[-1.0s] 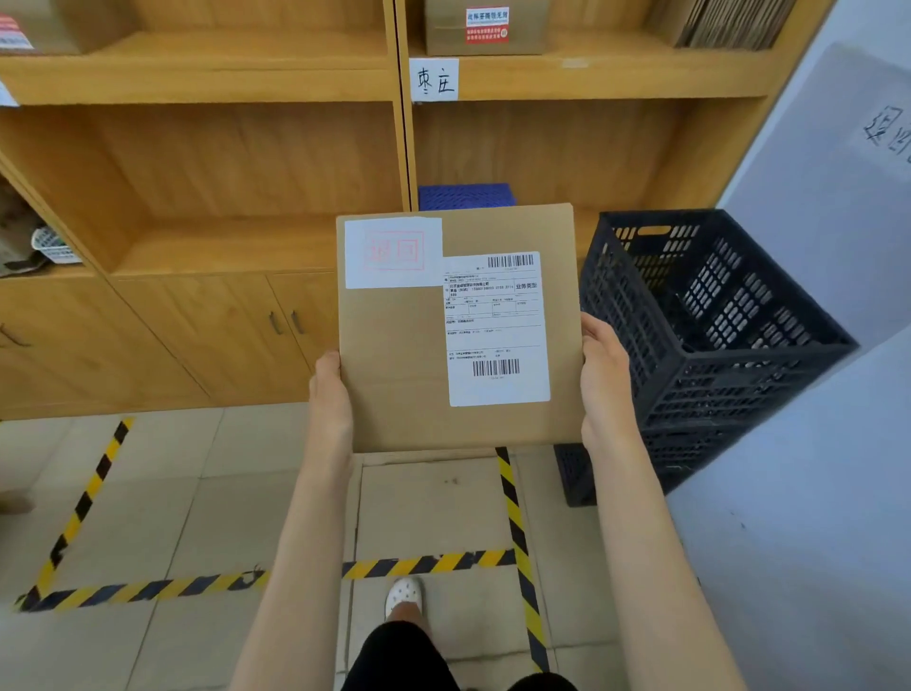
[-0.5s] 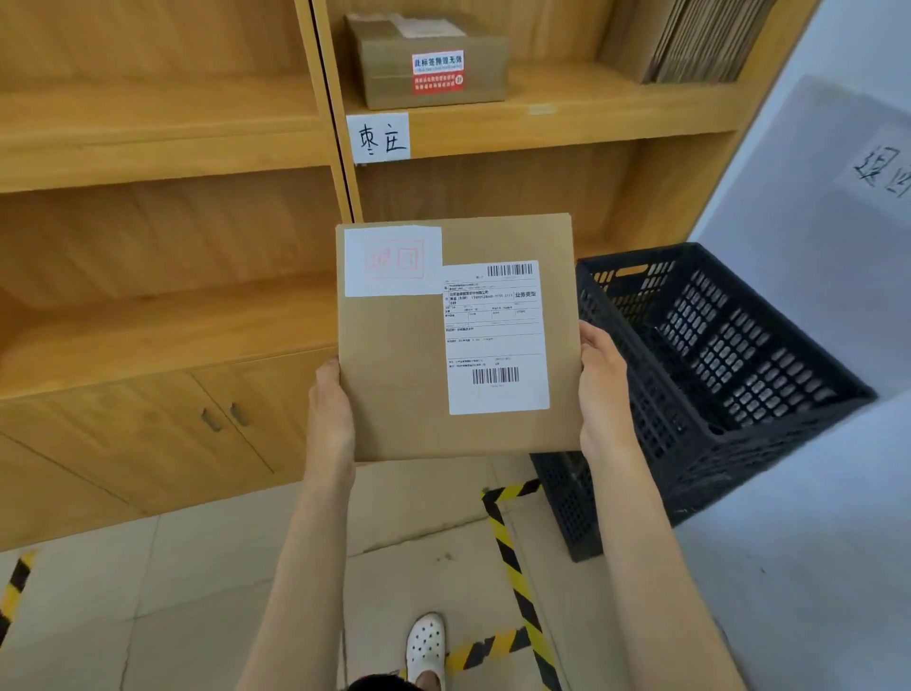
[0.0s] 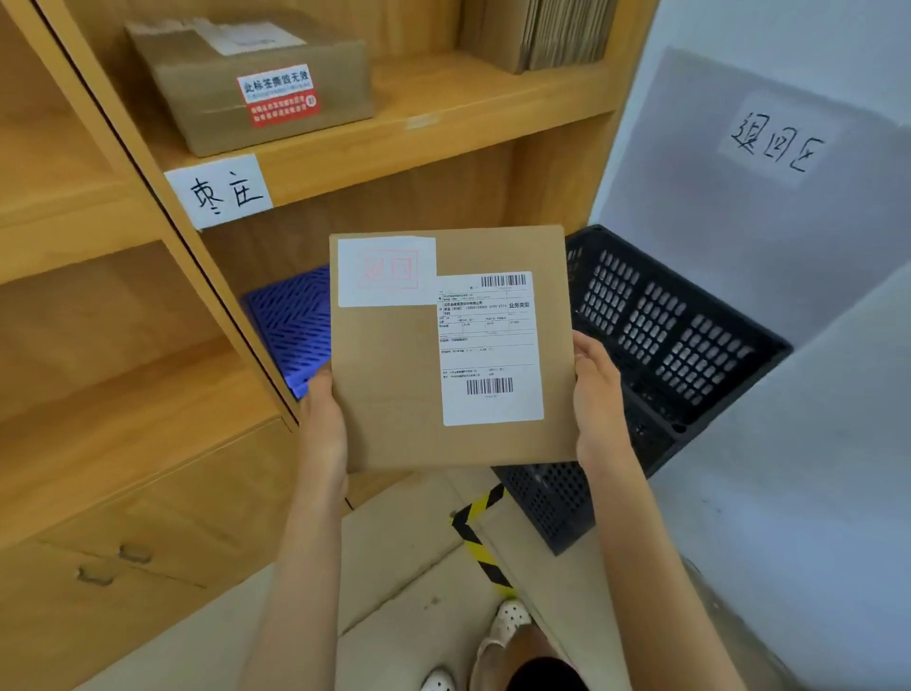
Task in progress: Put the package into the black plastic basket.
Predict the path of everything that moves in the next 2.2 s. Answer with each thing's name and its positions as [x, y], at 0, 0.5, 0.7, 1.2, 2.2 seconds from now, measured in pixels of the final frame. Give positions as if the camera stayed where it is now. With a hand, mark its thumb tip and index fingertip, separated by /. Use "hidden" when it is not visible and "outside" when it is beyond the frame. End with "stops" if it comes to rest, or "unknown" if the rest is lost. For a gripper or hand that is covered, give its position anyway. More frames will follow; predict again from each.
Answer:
brown cardboard package with shipping label and red-stamped sticker: [453, 348] [578, 260] [610, 241] [679, 270] [643, 344]
left hand: [321, 369]/[356, 367] [476, 254]/[487, 266] [513, 222]/[512, 236] [604, 221]/[593, 233] [618, 299]/[599, 316]
right hand: [583, 357]/[560, 334] [685, 282]/[670, 264] [711, 262]/[696, 249] [764, 318]/[751, 301] [700, 351]/[697, 376]

